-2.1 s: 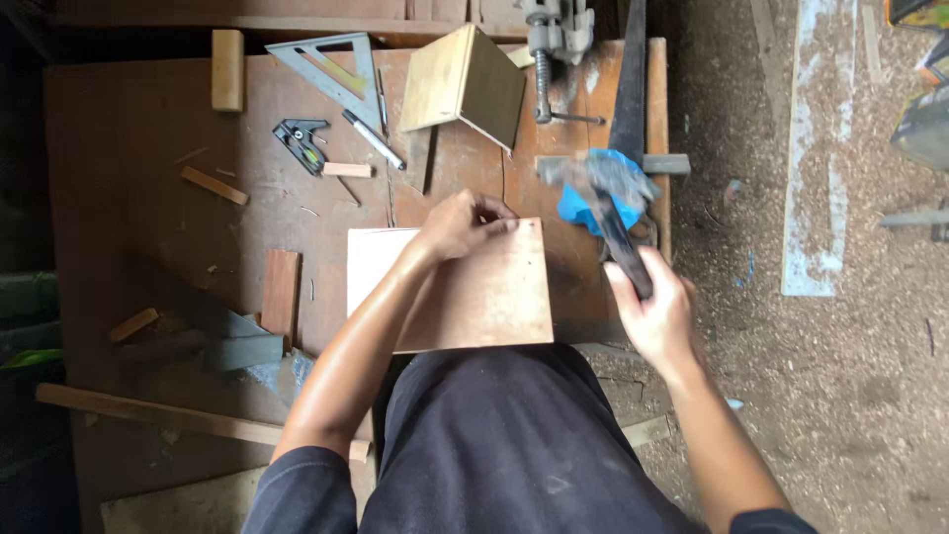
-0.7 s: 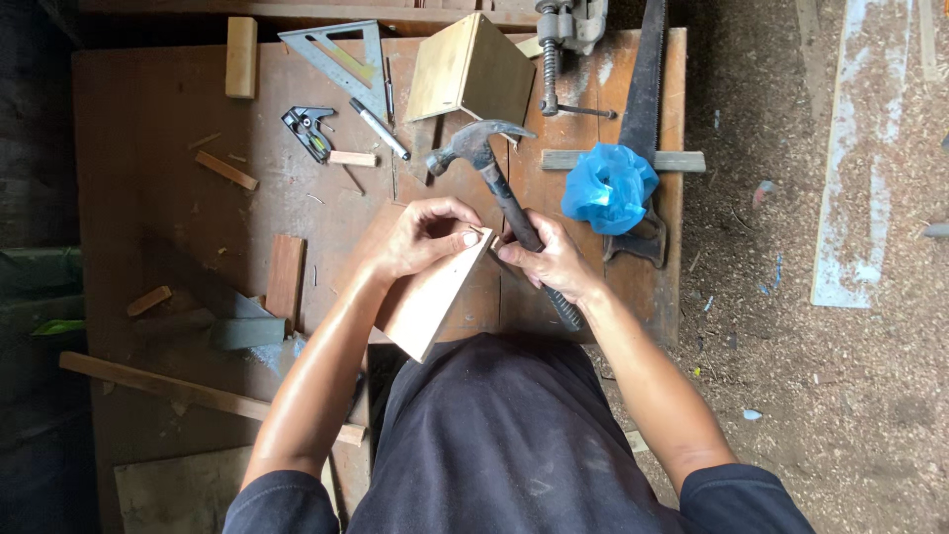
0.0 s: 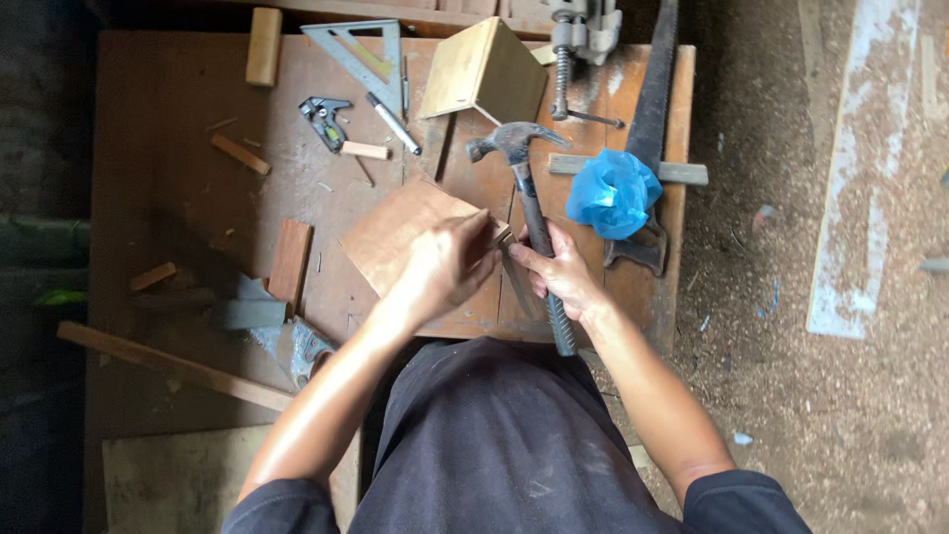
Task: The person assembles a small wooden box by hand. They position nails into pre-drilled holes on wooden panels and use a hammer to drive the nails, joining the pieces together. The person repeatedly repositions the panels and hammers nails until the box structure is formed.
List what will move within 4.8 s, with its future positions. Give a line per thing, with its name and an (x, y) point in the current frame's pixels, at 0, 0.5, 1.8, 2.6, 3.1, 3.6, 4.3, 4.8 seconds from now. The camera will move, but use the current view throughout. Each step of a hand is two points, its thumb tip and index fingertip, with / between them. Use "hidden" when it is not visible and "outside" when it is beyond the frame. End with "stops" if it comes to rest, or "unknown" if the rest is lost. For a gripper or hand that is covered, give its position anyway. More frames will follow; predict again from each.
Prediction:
claw hammer: (534, 217) (530, 220) (495, 236) (528, 238) (532, 276) (546, 281) (589, 269) (602, 271)
joined reddish wooden panels: (423, 249) (475, 250) (437, 215) (413, 222) (424, 225) (426, 239) (433, 250) (426, 243)
left hand: (495, 261)/(487, 216) (504, 276)/(478, 219) (448, 267)/(442, 241) (446, 252)/(408, 254) (439, 276)/(408, 267) (441, 295)/(421, 282) (448, 296)/(439, 296) (440, 296)/(432, 294)
right hand: (510, 251)/(522, 241) (505, 241)/(509, 235) (498, 268)/(486, 251) (536, 259)/(515, 266) (544, 294)/(528, 310) (554, 298)/(548, 314) (597, 280)/(586, 299) (595, 289)/(591, 310)

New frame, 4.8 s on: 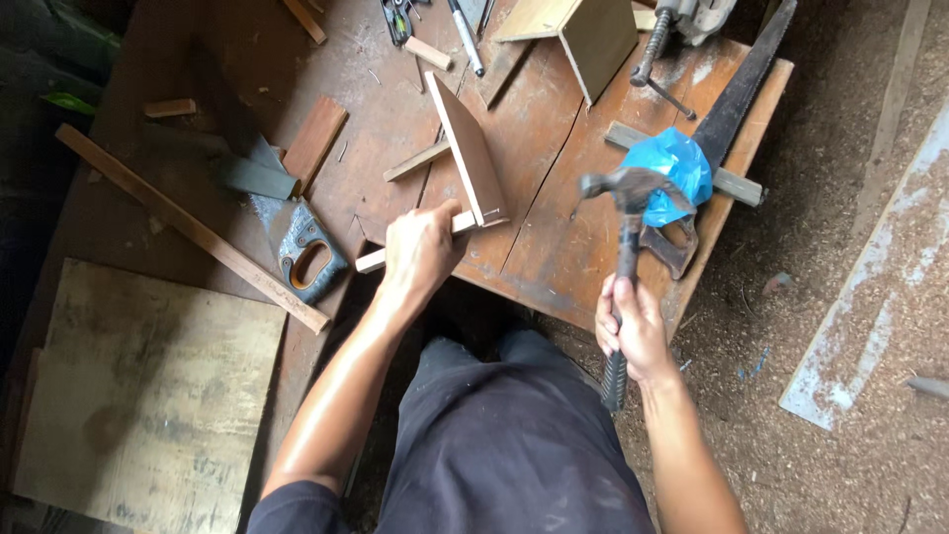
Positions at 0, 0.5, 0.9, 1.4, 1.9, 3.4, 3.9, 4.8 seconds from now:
claw hammer: (626, 267) (597, 257) (586, 261) (540, 276) (543, 270) (593, 268) (597, 262) (541, 261)
joined reddish wooden panels: (473, 172) (469, 168) (463, 170) (458, 173) (455, 162) (456, 169) (462, 170) (453, 161)
left hand: (464, 229)/(458, 223) (446, 220)/(444, 215) (432, 229)/(432, 223) (432, 221)/(433, 220) (432, 217)/(426, 218) (423, 212)/(418, 214) (431, 210)/(428, 210) (472, 229)/(441, 212)
right hand: (613, 280)/(599, 300) (585, 276)/(576, 296) (575, 278)/(566, 299) (536, 294)/(537, 314) (539, 296)/(540, 309) (585, 285)/(576, 301) (585, 277)/(578, 292) (535, 276)/(531, 292)

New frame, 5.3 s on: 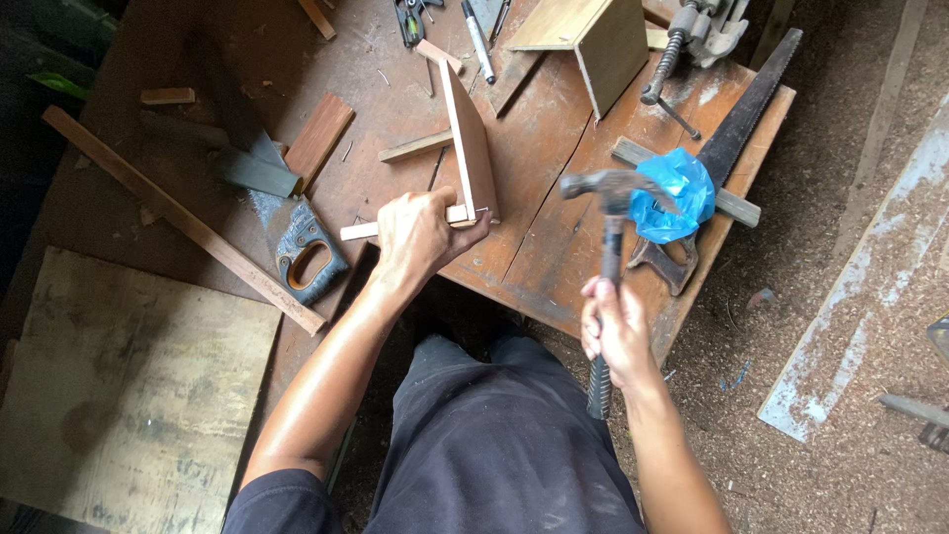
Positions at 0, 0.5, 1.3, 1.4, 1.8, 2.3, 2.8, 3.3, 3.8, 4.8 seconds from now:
claw hammer: (611, 267) (563, 286) (677, 249) (680, 250) (600, 254) (629, 248) (590, 247) (553, 253) (562, 236) (554, 239)
joined reddish wooden panels: (473, 162) (470, 162) (477, 153) (476, 151) (471, 145) (472, 148) (480, 140) (477, 139) (483, 128) (473, 130)
left hand: (489, 218)/(464, 206) (484, 214)/(459, 205) (452, 202)/(450, 202) (452, 202)/(451, 203) (448, 200)/(446, 200) (451, 198)/(448, 194) (450, 192)/(448, 189) (452, 184)/(449, 182) (460, 185)/(452, 174) (450, 199)/(453, 171)
right hand: (601, 285)/(582, 296) (558, 300)/(546, 314) (666, 270)/(641, 279) (663, 268)/(641, 280) (591, 278)/(577, 291) (606, 266)/(589, 283) (583, 264)/(563, 276) (551, 264)/(546, 278) (555, 251)/(546, 265) (547, 250)/(538, 267)

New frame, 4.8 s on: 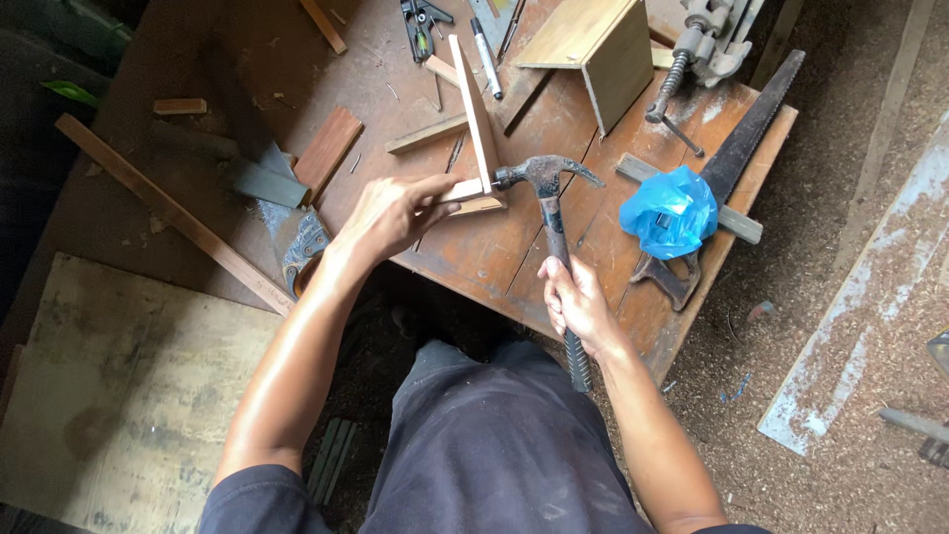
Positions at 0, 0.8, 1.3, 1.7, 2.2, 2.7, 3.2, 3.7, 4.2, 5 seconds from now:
claw hammer: (559, 251) (571, 252) (626, 239) (557, 241) (685, 202) (666, 209) (566, 245) (673, 204) (599, 232) (661, 187)
left hand: (456, 210)/(459, 182) (469, 216)/(446, 202) (478, 209)/(454, 199) (479, 206)/(455, 202) (474, 208)/(451, 204) (474, 210)/(445, 206) (471, 209)/(443, 204) (469, 211)/(445, 207) (469, 204)/(438, 199) (457, 205)/(438, 194)
right hand: (552, 262)/(542, 278) (568, 274)/(555, 289) (616, 248)/(593, 267) (555, 248)/(543, 269) (684, 216)/(648, 237) (666, 227)/(639, 251) (564, 252)/(556, 273) (648, 232)/(623, 249) (599, 249)/(585, 266) (662, 206)/(632, 228)

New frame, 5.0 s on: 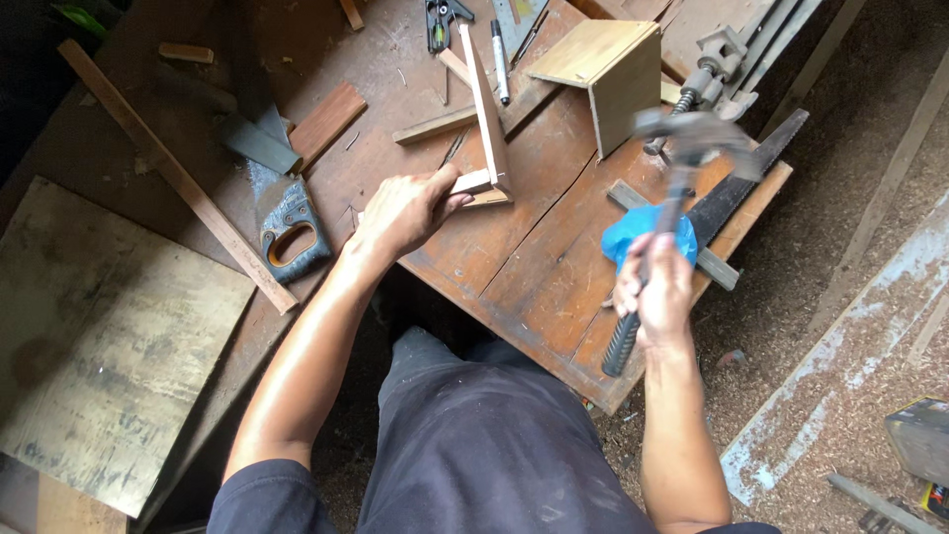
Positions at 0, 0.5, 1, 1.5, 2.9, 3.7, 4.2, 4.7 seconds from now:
claw hammer: (667, 223) (596, 250) (640, 240) (572, 262) (651, 223) (582, 239) (598, 234) (574, 237)
joined reddish wooden panels: (491, 135) (491, 141) (493, 140) (498, 137) (489, 128) (493, 119) (494, 112) (496, 112)
left hand: (470, 201)/(453, 187) (477, 202)/(452, 191) (477, 202)/(464, 183) (481, 202)/(460, 194) (480, 194)/(455, 186) (483, 192)/(455, 180) (474, 182)/(458, 164) (478, 177)/(477, 156)
right hand: (665, 240)/(633, 256) (593, 256)/(575, 273) (638, 253)/(615, 269) (565, 279)/(557, 294) (644, 242)/(619, 253) (575, 264)/(568, 280) (592, 245)/(580, 266) (572, 244)/(562, 263)

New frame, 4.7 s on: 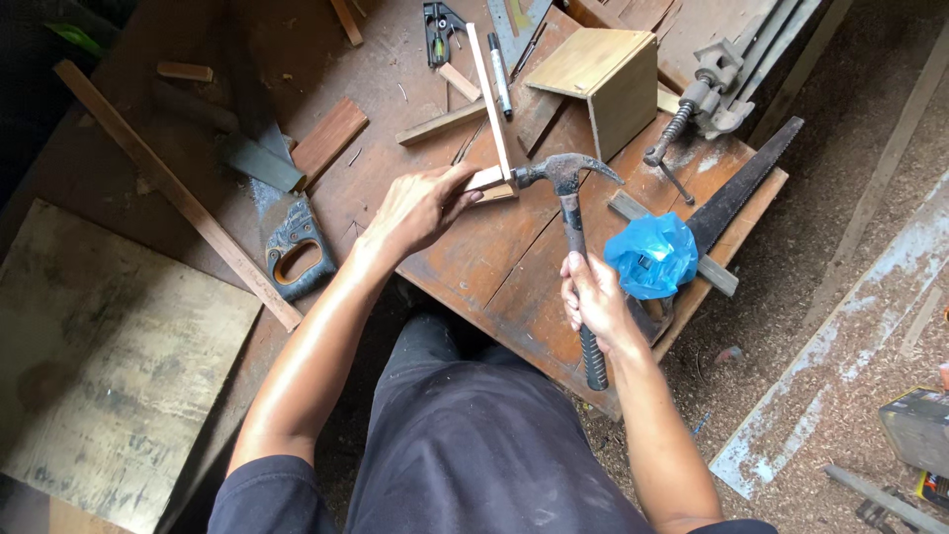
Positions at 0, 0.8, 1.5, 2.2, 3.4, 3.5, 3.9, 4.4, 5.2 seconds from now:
claw hammer: (577, 249) (604, 239) (625, 236) (573, 239) (628, 236) (632, 233) (642, 222) (623, 230) (568, 242)
left hand: (479, 195)/(477, 173) (480, 197)/(461, 190) (484, 196)/(463, 186) (485, 204)/(459, 196) (478, 195)/(454, 188) stops
right hand: (575, 256)/(565, 275) (605, 256)/(589, 273) (618, 249)/(601, 268) (572, 256)/(560, 277) (630, 246)/(606, 269) (629, 242)/(605, 264) (642, 236)/(616, 253) (623, 244)/(599, 262) (564, 256)/(554, 275)

